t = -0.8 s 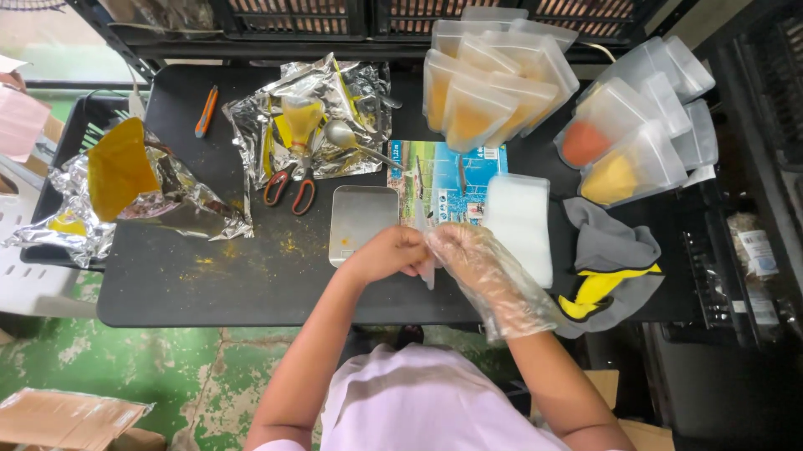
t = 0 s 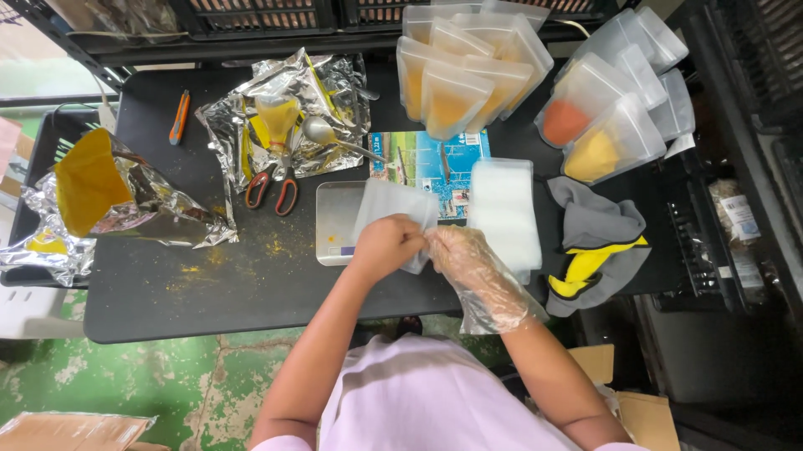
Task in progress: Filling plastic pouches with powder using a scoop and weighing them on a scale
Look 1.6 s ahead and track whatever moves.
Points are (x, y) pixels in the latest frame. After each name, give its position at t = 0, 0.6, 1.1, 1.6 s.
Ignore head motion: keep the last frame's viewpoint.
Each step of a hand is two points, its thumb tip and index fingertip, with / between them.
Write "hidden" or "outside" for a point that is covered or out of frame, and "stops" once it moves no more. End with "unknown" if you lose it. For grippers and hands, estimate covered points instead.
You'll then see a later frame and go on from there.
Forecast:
empty translucent zip pouch: (397, 219) (393, 203) (410, 218) (434, 217)
left hand: (424, 243)/(408, 248) (426, 232)/(412, 238) (432, 230)/(427, 240) (376, 194)/(360, 178)
right hand: (425, 239)/(425, 246) (447, 219)/(461, 235) (429, 259)/(425, 261) (538, 223)/(461, 205)

